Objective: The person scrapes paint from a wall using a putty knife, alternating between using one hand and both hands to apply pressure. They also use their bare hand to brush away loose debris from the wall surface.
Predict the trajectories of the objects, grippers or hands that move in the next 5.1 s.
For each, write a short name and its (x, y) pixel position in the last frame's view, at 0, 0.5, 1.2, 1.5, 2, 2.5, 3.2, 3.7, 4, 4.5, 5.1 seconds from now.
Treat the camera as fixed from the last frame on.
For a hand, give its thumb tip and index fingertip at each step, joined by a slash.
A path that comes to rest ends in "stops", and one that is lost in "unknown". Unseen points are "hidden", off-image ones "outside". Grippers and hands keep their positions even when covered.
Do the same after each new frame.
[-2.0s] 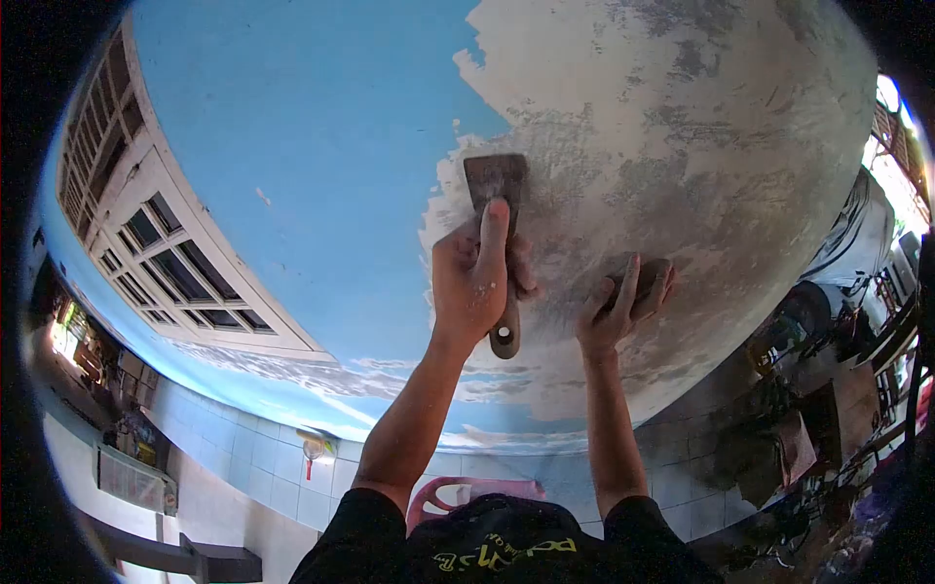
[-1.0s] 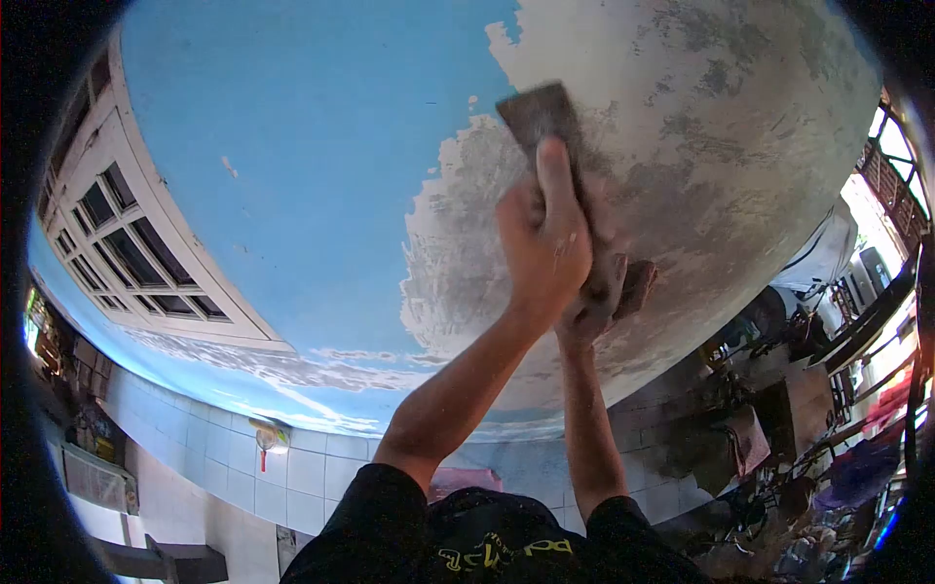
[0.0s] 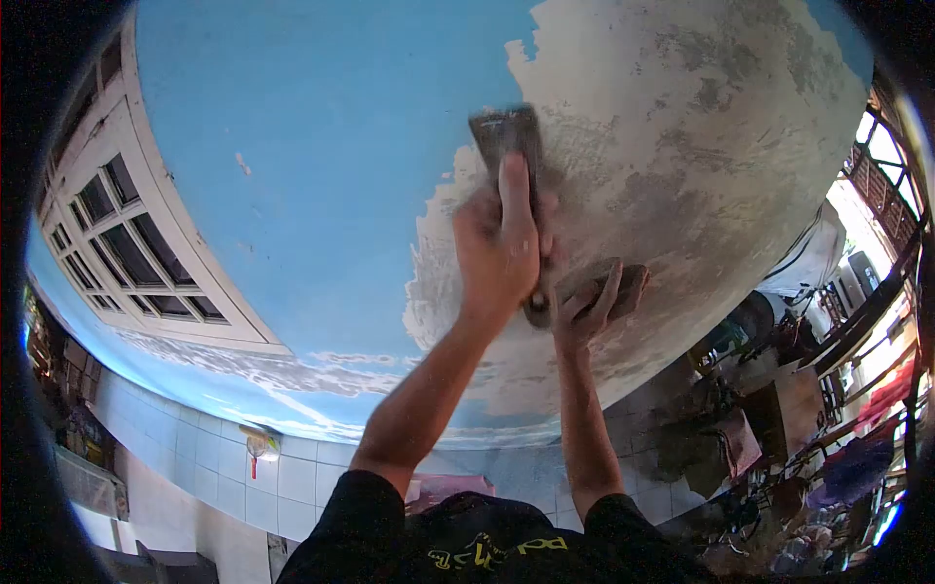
metal putty knife: (519, 197) (474, 244) (469, 239) (465, 246) (463, 255) (453, 293) (445, 284) (446, 313) (446, 311) (444, 307) (444, 284)
left hand: (507, 161)/(541, 220) (478, 190)/(497, 251) (469, 212)/(488, 268) (466, 220)/(484, 271) (464, 223)/(482, 283) (452, 253)/(473, 307) (439, 255)/(466, 304) (440, 276)/(465, 322) (436, 274)/(466, 319) (437, 265)/(464, 315) (434, 253)/(463, 304)

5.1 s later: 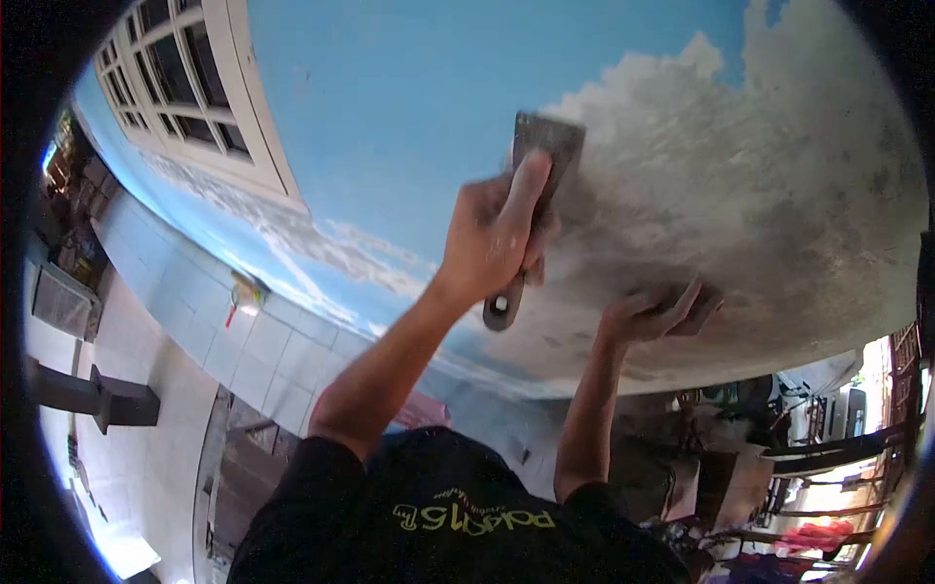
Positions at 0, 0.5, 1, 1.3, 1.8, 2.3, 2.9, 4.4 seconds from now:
metal putty knife: (530, 201) (517, 218) (516, 196) (512, 203) (520, 195) (517, 192) (529, 171) (557, 122)
left hand: (537, 160)/(539, 234) (529, 178)/(528, 247) (525, 149)/(527, 230) (523, 166)/(519, 241) (537, 155)/(531, 226) (536, 155)/(523, 230) (551, 129)/(539, 208) (583, 74)/(561, 163)
right hand: (668, 286)/(701, 273) (671, 286)/(704, 272) (670, 287)/(705, 275) (667, 285)/(704, 274) (658, 284)/(700, 278) (645, 306)/(690, 297) (606, 294)/(693, 306) (593, 292)/(678, 296)

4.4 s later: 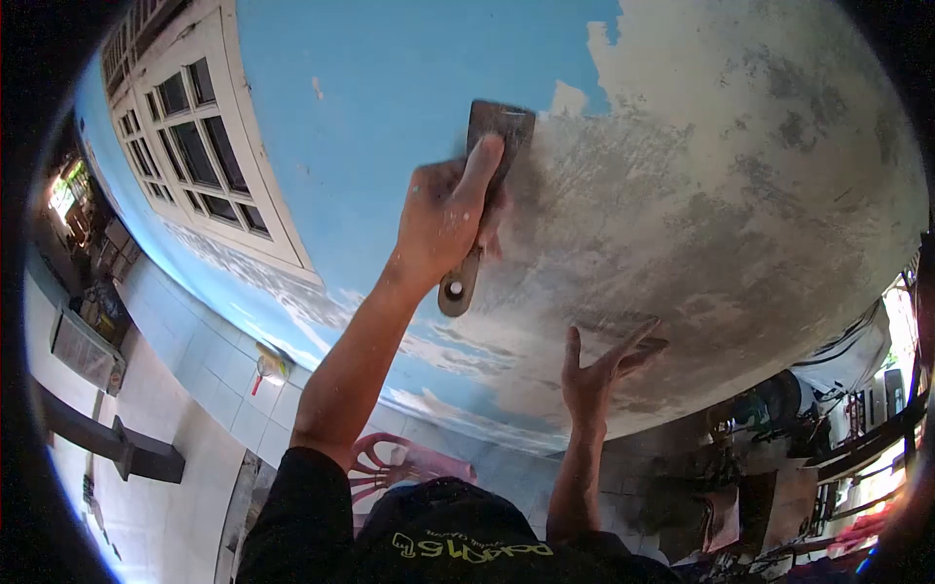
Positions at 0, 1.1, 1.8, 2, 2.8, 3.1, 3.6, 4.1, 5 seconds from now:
metal putty knife: (484, 187) (460, 196) (450, 193) (442, 195) (450, 162) (445, 169) (451, 174) (453, 185) (479, 171)
left hand: (494, 145)/(496, 218) (471, 156)/(476, 217) (457, 147)/(461, 217) (455, 153)/(456, 221) (462, 122)/(462, 191) (462, 135)/(458, 206) (471, 134)/(467, 200) (482, 138)/(468, 202) (507, 134)/(489, 204)

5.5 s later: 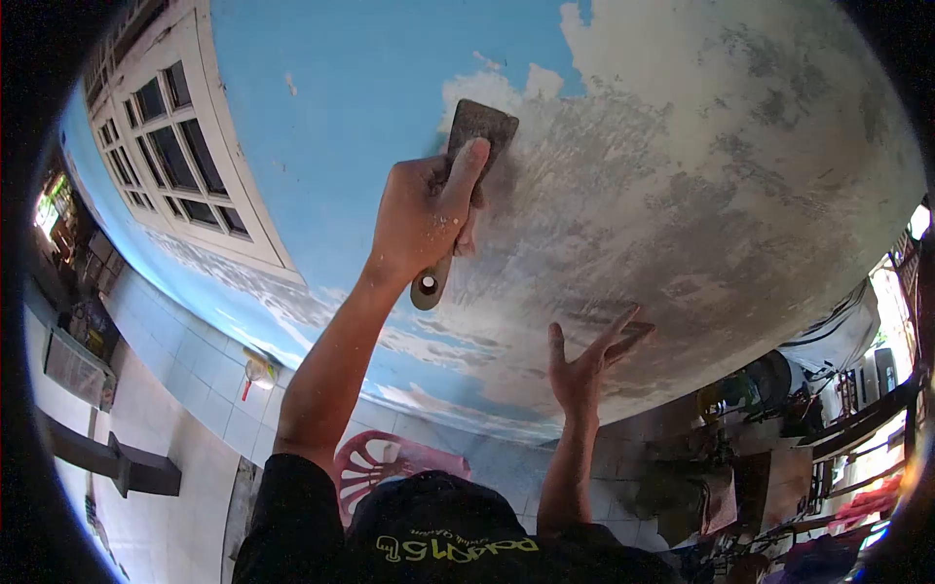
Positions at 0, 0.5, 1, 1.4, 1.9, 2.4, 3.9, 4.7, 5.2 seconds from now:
metal putty knife: (462, 185) (466, 181) (469, 160) (471, 163) (475, 175) (540, 286) (619, 143) (620, 133) (604, 155)
left hand: (490, 131)/(475, 199) (495, 127)/(481, 199) (496, 109)/(485, 186) (502, 109)/(491, 180) (504, 120)/(492, 195) (533, 253)/(545, 294) (413, 231)/(416, 202) stops

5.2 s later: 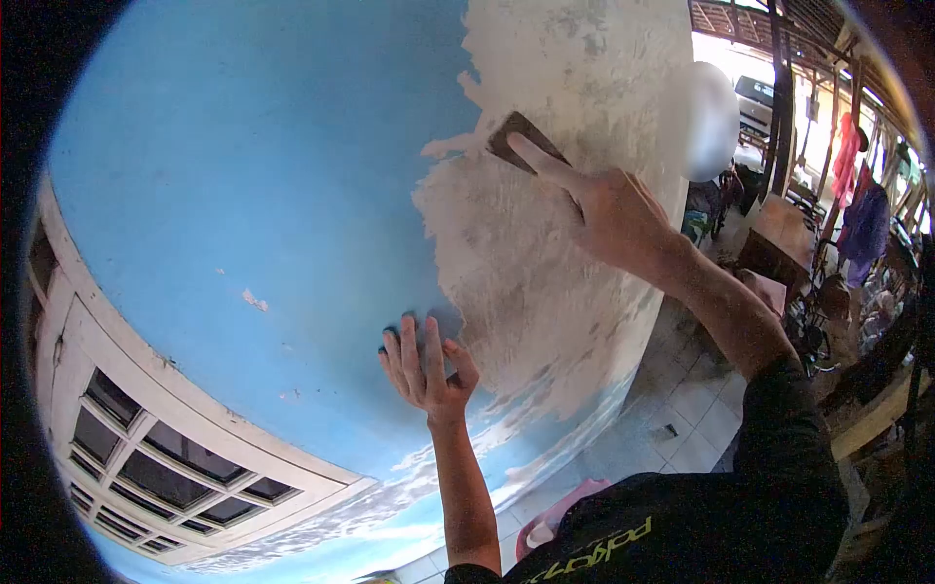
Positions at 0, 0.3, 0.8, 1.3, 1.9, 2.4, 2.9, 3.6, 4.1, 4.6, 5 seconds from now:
metal putty knife: (545, 161) (534, 142) (536, 143) (526, 136) (545, 114) (540, 82) (500, 34) (542, 29) (536, 24) (547, 18) outside
right hand: (556, 188)/(522, 136) (549, 168)/(514, 115) (546, 169)/(503, 121) (527, 160)/(491, 115) (548, 139)/(512, 91) (540, 100)/(508, 59) (515, 60)/(475, 15) (559, 50)/(513, 12) (551, 46)/(507, 17) (556, 31)/outside (559, 22)/outside

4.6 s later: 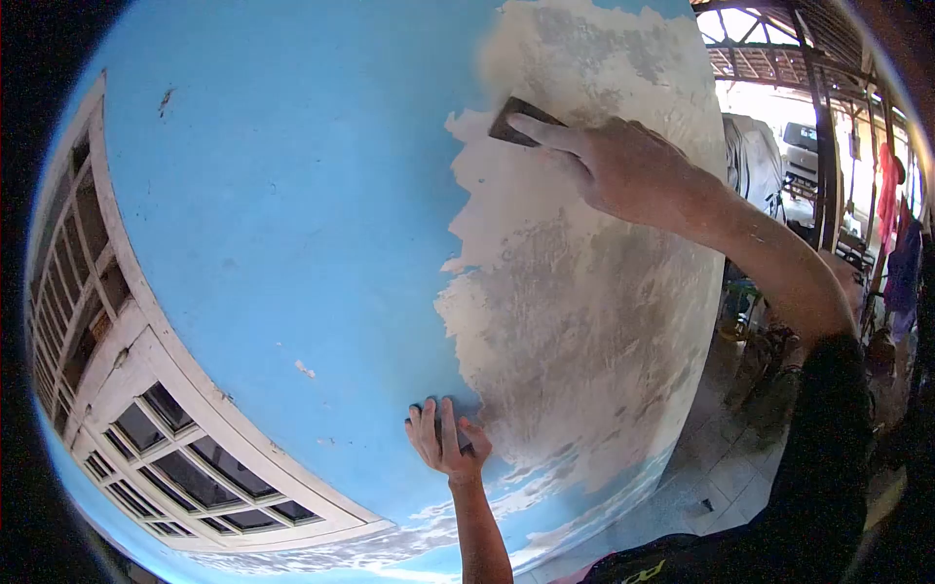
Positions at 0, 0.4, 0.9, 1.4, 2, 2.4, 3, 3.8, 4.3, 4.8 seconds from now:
metal putty knife: (546, 133) (535, 111) (539, 108) (538, 108) (529, 96) (516, 68) (523, 66) (540, 50) (526, 18) (531, 10)
right hand: (554, 147)/(518, 111) (557, 137)/(526, 112) (548, 125)/(512, 95) (543, 121)/(504, 89) (546, 111)/(511, 79) (543, 95)/(517, 65) (535, 75)/(513, 55) (541, 64)/(522, 41) (529, 36)/(528, 20) (542, 32)/(524, 5)

